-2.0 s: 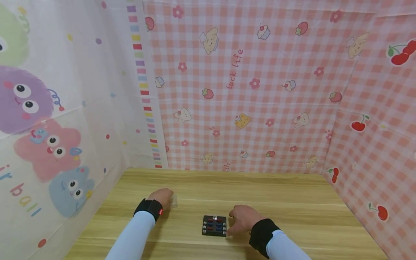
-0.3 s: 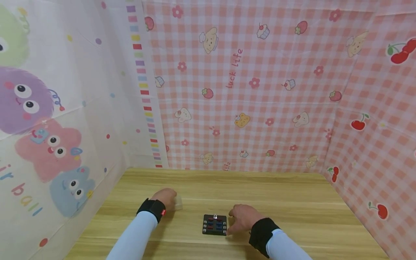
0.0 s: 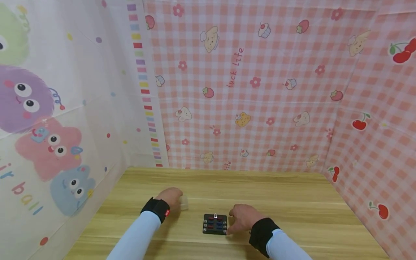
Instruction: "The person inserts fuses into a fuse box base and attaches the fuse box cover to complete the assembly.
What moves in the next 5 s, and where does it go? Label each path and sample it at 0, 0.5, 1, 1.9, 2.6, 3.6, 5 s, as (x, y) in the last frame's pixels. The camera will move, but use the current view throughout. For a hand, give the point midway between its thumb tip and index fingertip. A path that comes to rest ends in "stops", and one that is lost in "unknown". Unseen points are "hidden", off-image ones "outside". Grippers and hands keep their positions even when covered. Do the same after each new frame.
clear plastic fuse box cover: (183, 203) (187, 203) (192, 204) (203, 205) (209, 208) (216, 215) (217, 222)
left hand: (180, 200) (185, 199) (190, 200) (201, 202) (207, 204) (215, 212) (214, 219)

